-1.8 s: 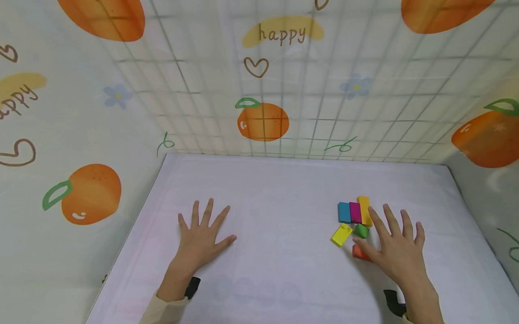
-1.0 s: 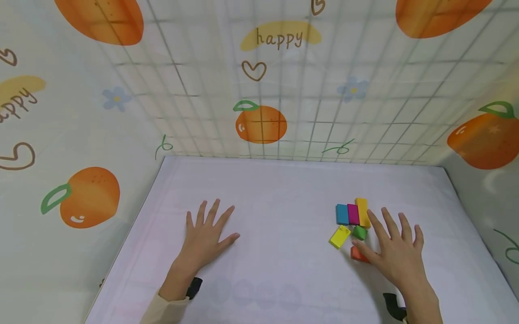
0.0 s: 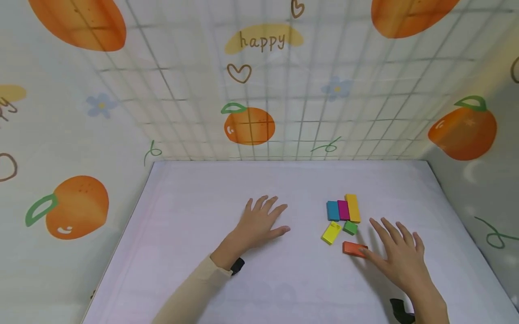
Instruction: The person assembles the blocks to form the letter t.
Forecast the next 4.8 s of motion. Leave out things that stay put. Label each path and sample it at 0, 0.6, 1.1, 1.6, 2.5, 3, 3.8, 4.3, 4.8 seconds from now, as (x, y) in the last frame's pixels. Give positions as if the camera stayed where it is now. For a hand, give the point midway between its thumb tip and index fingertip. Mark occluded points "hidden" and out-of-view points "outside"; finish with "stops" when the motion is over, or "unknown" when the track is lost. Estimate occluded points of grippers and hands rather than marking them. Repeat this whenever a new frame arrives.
small bright yellow block: (332, 232) (332, 232) (333, 232) (333, 231) (329, 230) (301, 222) (260, 219) (247, 218) (246, 218)
red-orange block: (354, 249) (354, 249) (354, 249) (355, 249) (355, 249) (343, 241) (314, 227) (295, 221) (279, 218)
left hand: (285, 216) (319, 226) (329, 235) (329, 234) (320, 231) (294, 224) (255, 220) (243, 217) (241, 218)
right hand: (363, 234) (359, 244) (354, 250) (352, 251) (352, 251) (342, 243) (313, 229) (294, 223) (278, 220)

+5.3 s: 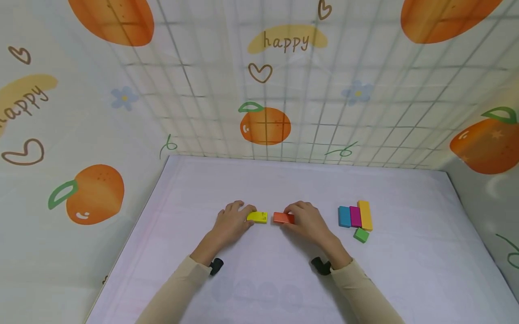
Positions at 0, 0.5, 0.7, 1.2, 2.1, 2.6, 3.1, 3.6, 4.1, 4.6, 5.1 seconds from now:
right hand: (283, 219) (279, 220) (278, 220) (276, 221) (276, 220) (287, 220) (306, 218) (329, 215) (341, 214) stops

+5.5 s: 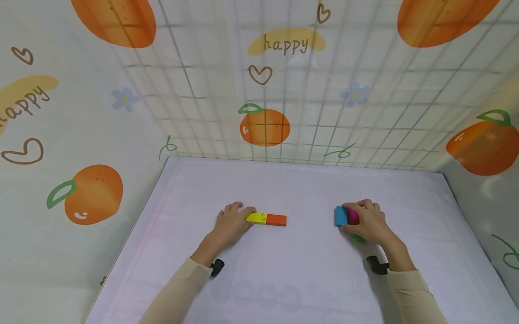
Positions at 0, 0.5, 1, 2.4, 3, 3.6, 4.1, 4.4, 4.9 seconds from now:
blue block: (341, 216) (326, 213) (310, 208) (271, 201) (267, 203) stops
right hand: (340, 216) (325, 213) (309, 209) (269, 201) (266, 204) (266, 205) (265, 205) (266, 205) (275, 203)

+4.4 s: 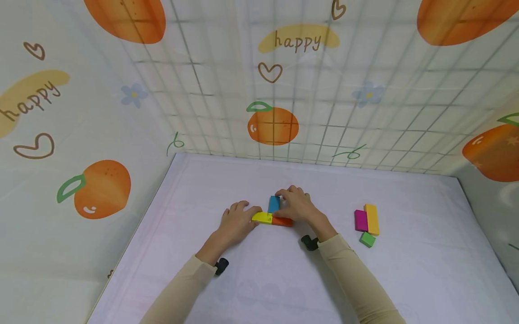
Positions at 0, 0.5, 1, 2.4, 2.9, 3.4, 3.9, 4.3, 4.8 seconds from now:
right hand: (272, 205) (282, 203) (304, 207) (367, 221) (372, 222) (372, 221) (371, 221) (372, 219) (367, 215)

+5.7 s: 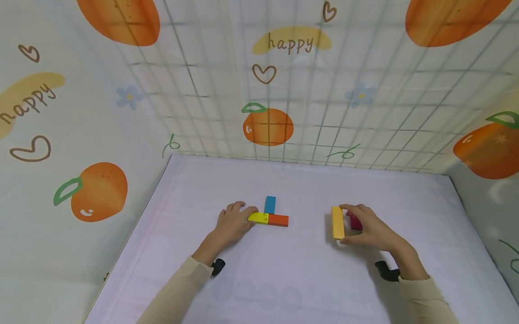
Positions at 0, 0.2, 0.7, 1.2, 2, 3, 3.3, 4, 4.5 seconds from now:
long golden yellow block: (337, 222) (332, 225) (320, 229) (308, 232) (284, 236) (267, 239) stops
right hand: (337, 223) (332, 226) (321, 231) (309, 234) (284, 236) (268, 239) stops

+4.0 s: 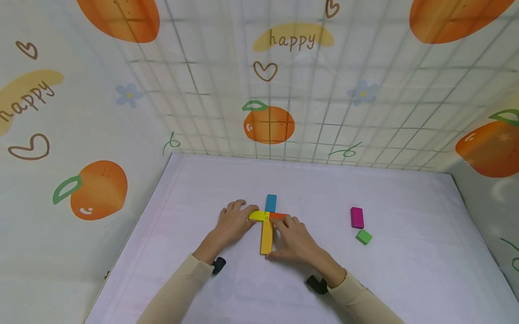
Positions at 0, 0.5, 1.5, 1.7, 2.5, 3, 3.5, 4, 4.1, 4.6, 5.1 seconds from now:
small green block: (364, 237) (364, 237) (364, 237) (364, 237) (364, 237) (364, 237) (364, 237) (365, 237) (365, 237) (362, 237) (353, 238)
right hand: (266, 238) (266, 239) (270, 238) (277, 237) (312, 237) (337, 234) (359, 233) (362, 238) (363, 238) (361, 239) (351, 240)

